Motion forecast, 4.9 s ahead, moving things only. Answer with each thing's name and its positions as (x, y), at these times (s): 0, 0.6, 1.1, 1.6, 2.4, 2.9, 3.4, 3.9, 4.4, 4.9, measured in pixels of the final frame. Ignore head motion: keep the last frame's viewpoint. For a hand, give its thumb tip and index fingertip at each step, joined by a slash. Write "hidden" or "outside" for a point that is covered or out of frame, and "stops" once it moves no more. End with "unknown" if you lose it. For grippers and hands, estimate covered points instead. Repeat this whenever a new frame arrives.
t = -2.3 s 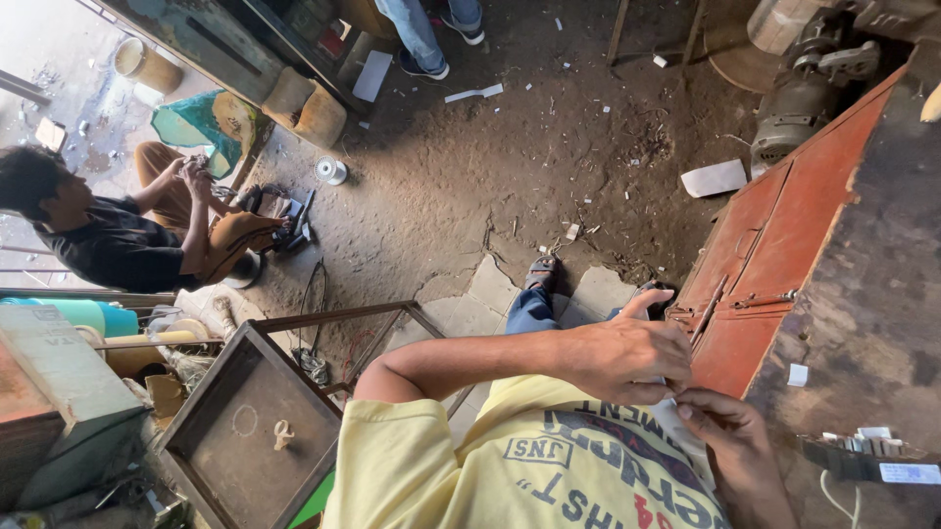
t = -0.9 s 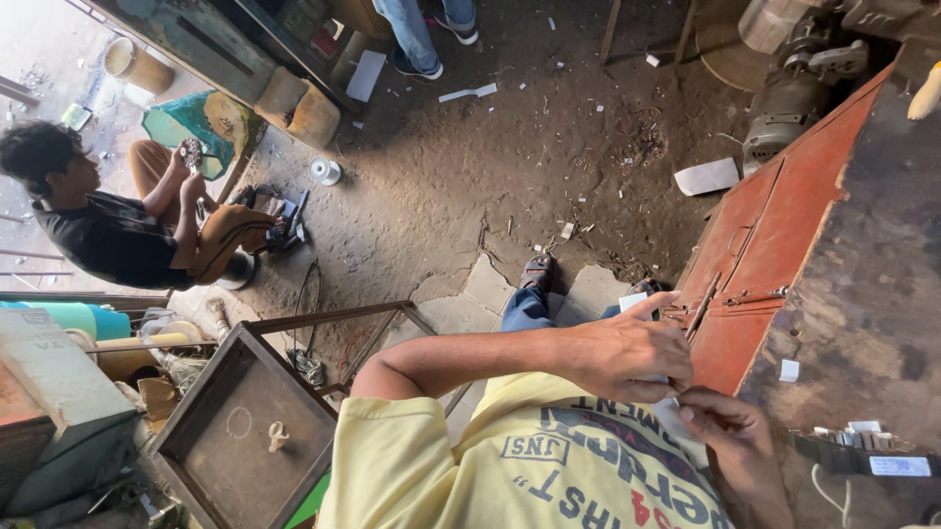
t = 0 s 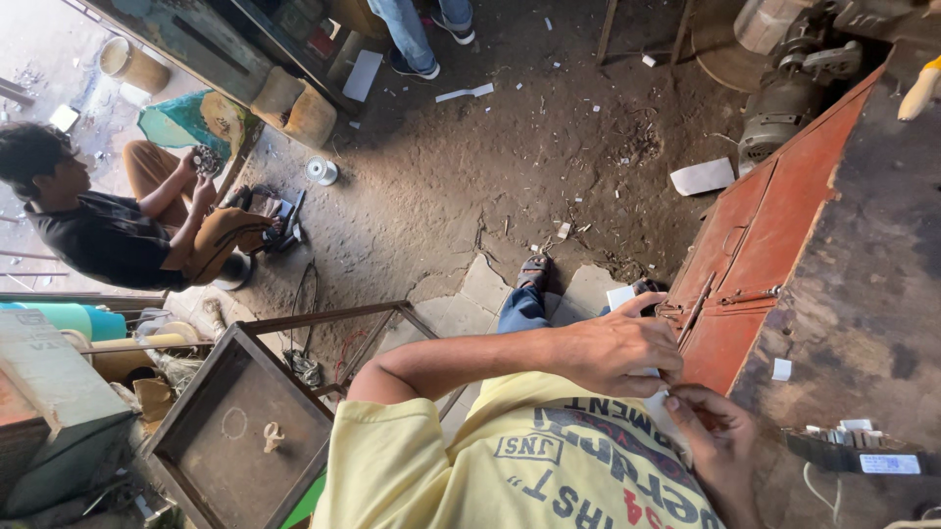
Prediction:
long white insulation paper strip: (659, 403) (657, 400) (655, 401) (653, 396) (653, 394) (654, 394) (650, 389) (655, 393) (651, 382) (643, 373)

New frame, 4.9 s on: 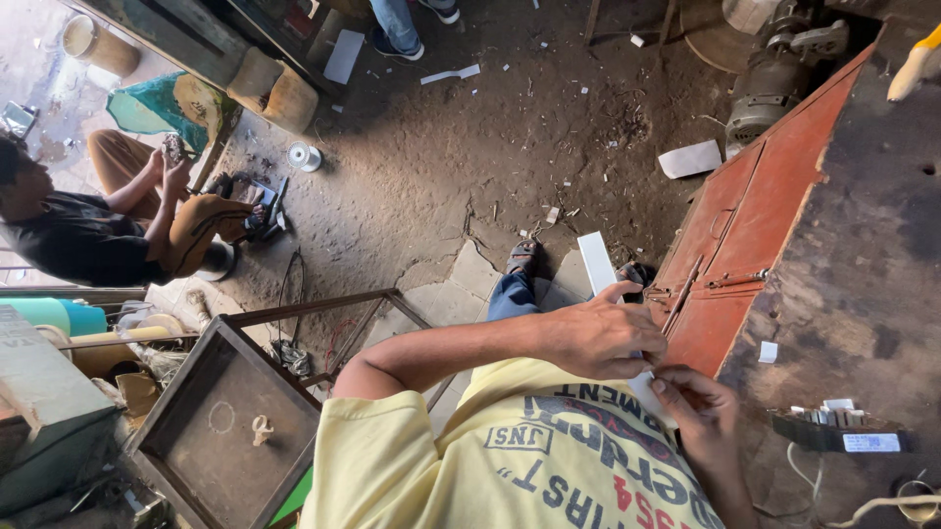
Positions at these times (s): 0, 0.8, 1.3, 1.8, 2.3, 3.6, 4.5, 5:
long white insulation paper strip: (632, 359) (633, 360) (636, 363) (635, 358) (632, 356) (637, 362) (642, 352) (654, 336)
left hand: (641, 374)/(648, 367) (640, 377)/(644, 368) (643, 383)/(652, 374) (648, 380)/(658, 372) (646, 380)/(656, 372) (647, 381)/(657, 370) (653, 370)/(662, 359) (669, 367)/(677, 354)
right hand: (660, 388)/(655, 380) (658, 390)/(654, 383) (666, 394)/(659, 380) (662, 387)/(659, 377) (665, 394)/(660, 384) (660, 388)/(655, 380) (666, 377)/(663, 372) (687, 377)/(682, 363)

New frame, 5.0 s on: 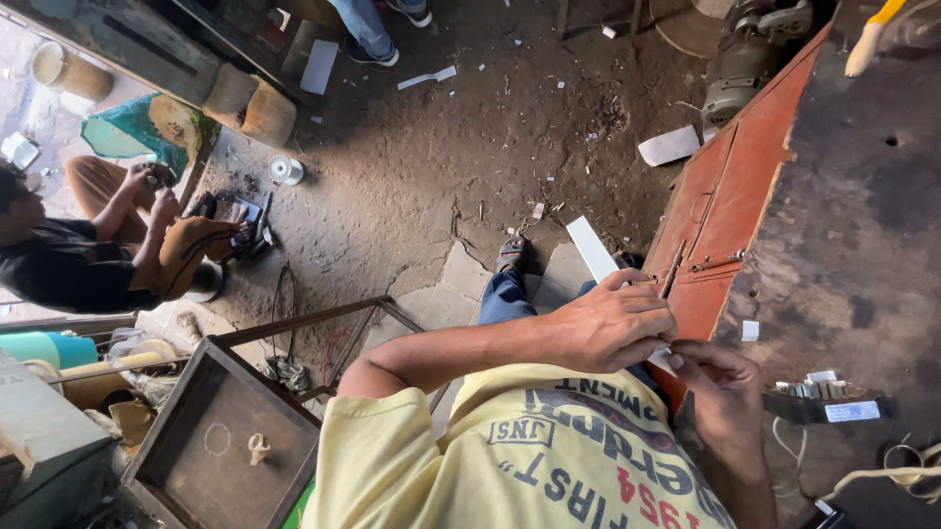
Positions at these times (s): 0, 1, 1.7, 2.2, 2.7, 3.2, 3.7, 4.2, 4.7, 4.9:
long white insulation paper strip: (643, 323) (634, 315) (641, 311) (629, 312) (619, 297) (624, 296) (615, 282) stops
left hand: (658, 353)/(665, 340) (655, 354)/(662, 343) (664, 357)/(668, 347) (648, 346)/(655, 335) (639, 347)/(646, 337) (646, 352)/(653, 341) (646, 350)/(653, 337) (649, 354)/(653, 343) stops
right hand: (677, 362)/(672, 348) (674, 367)/(671, 353) (686, 368)/(679, 352) (660, 351)/(657, 348) (662, 356)/(656, 346) (659, 357)/(655, 352) (665, 358)/(661, 346) stops

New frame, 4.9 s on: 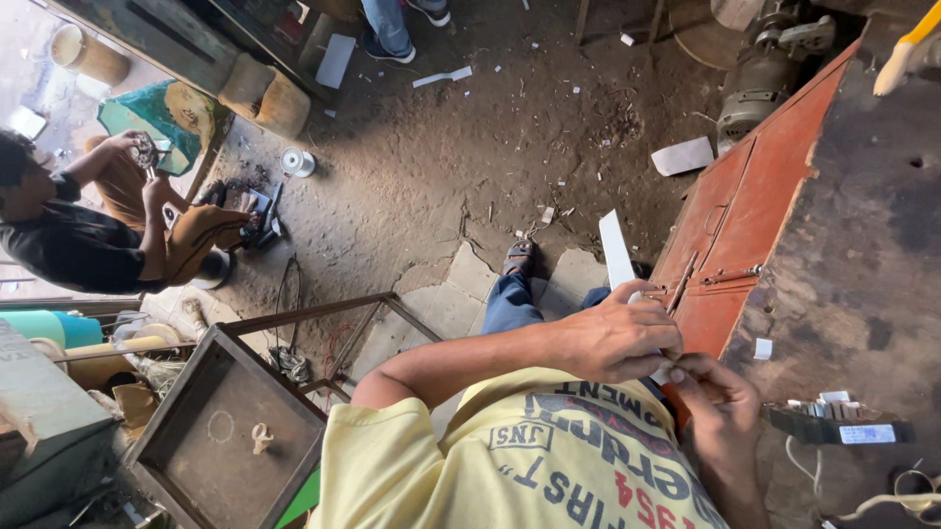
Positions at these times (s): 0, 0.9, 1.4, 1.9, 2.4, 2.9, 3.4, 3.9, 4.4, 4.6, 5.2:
long white insulation paper strip: (631, 295) (630, 289) (628, 288) (634, 294) (633, 301) (629, 291) (638, 313) (690, 345) (686, 337) (675, 336) (674, 328)
left hand: (664, 369)/(669, 359) (664, 369)/(667, 360) (661, 369)/(668, 357) (665, 376)/(674, 365) (670, 378)/(679, 367) (670, 374)/(680, 364) (565, 284)/(568, 296) (658, 352)/(676, 333) (650, 342)/(654, 326) (622, 326)/(624, 309) (556, 279)/(561, 256)
right hand: (678, 375)/(674, 364) (674, 371)/(673, 362) (678, 376)/(674, 364) (683, 379)/(680, 371) (684, 379)/(683, 372) (685, 372)/(684, 365) (688, 342)/(701, 332) (695, 344)/(697, 344) (684, 346)/(684, 346) (694, 344)/(688, 349) (712, 340)/(712, 349)

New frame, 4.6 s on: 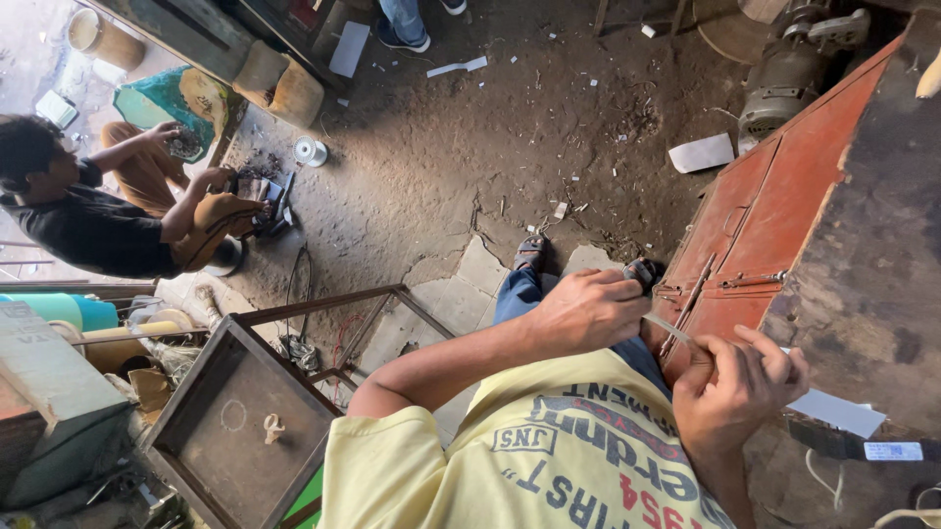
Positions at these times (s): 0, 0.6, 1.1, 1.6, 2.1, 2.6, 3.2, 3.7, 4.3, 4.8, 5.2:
long white insulation paper strip: (688, 339) (687, 332) (691, 355) (724, 355) (722, 124) (687, 215) (602, 290) (617, 313) (638, 315) (634, 324) (726, 348)
left hand: (633, 328)/(635, 311) (567, 278)/(573, 255) (657, 356)/(656, 346) (614, 365)/(623, 348) (520, 214)/(520, 197) (659, 333)/(679, 307) (649, 341)/(663, 326) (623, 324)/(633, 317) (553, 238)/(560, 226) (626, 347)/(650, 305) (659, 347)/(658, 342)
right hand: (707, 348)/(700, 353) (726, 345)/(725, 353) (696, 354)/(702, 346) (824, 378)/(815, 374) (763, 334)/(768, 311) (679, 327)/(677, 310) (672, 345)/(676, 336) (663, 348)/(664, 349) (702, 370)/(703, 366) (683, 371)/(676, 364) (665, 369)/(671, 356)

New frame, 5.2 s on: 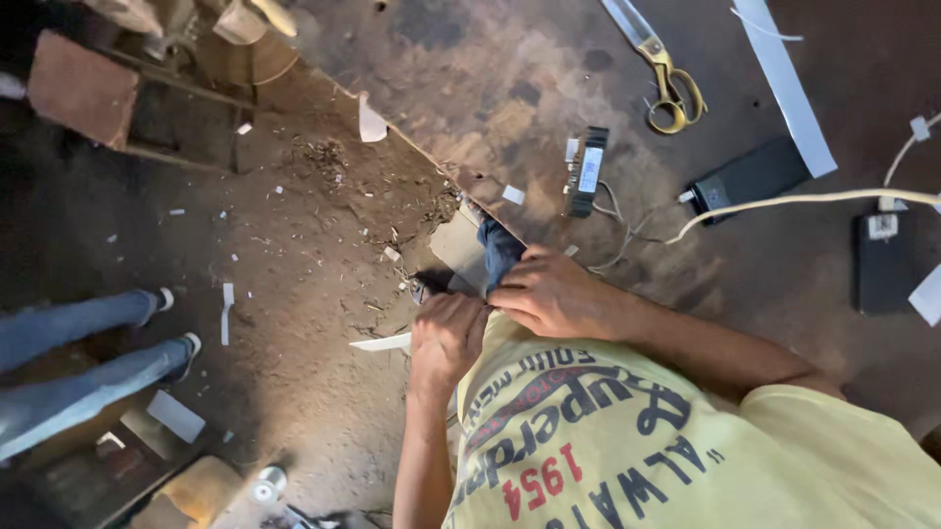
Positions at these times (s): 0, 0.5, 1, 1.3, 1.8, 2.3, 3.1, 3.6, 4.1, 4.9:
long white insulation paper strip: (463, 316) (565, 299) (562, 126) (623, 130) (641, 135) stops
black motor stator with white label: (587, 172) (587, 172) (587, 172) (587, 172) (641, 190) (629, 183) (638, 195) (654, 212) (679, 195) (608, 57)
small white insulation paper piece: hidden hidden hidden hidden hidden hidden hidden hidden (594, 210) (478, 263)
left hand: (485, 309)/(480, 309) (485, 311)/(491, 318) (543, 128)/(545, 124) (611, 143)/(614, 121) (634, 212)/(608, 163) (609, 201)/(604, 179) (600, 213)/(607, 194) (621, 224)/(625, 208) (584, 209)/(583, 194) (471, 256)/(473, 251)
right hand: (507, 315)/(499, 303) (678, 238)/(678, 238) (771, 242)/(772, 235) (706, 251)/(709, 242) (647, 219)/(657, 203) (644, 215)/(664, 191) (618, 245)/(633, 214) (629, 261)/(634, 233) (654, 244)/(657, 217) (639, 116)/(650, 79)

